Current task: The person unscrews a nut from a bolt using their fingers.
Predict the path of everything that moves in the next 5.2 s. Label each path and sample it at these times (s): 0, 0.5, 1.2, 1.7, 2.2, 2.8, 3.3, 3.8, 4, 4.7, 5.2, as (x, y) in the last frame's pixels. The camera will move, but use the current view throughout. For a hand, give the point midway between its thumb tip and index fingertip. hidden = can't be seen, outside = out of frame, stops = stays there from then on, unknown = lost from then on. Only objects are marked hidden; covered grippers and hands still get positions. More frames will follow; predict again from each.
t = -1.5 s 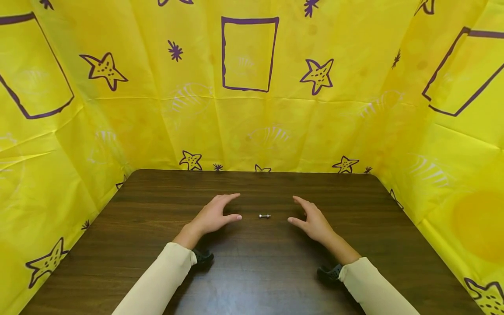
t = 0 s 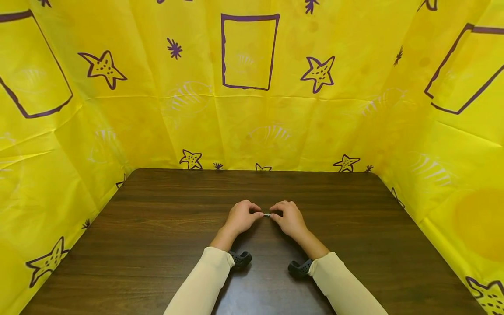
small silver bolt: (266, 215) (265, 215) (264, 204) stops
small silver nut: (269, 215) (270, 215) (268, 204) stops
left hand: (259, 214) (260, 217) (258, 205) stops
right hand: (267, 215) (266, 217) (266, 205) (268, 203) (268, 208) (264, 207) (266, 204) (268, 208) (269, 208) (265, 207) (265, 206)

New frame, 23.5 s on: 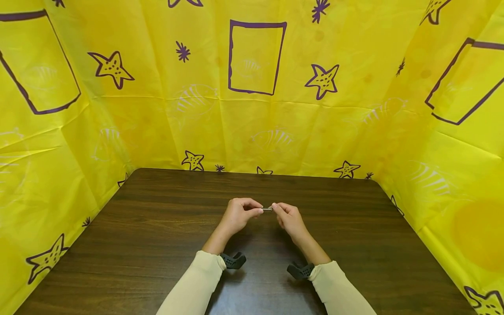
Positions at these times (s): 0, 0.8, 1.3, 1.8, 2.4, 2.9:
small silver bolt: (266, 209) (266, 209) (264, 210) (261, 217) (259, 220) (257, 222)
small silver nut: (272, 208) (269, 209) (270, 211) (274, 217) stops
left hand: (260, 211) (260, 211) (258, 212) (256, 218) (253, 222) (251, 224)
right hand: (269, 210) (267, 212) (266, 214) (271, 221) stops

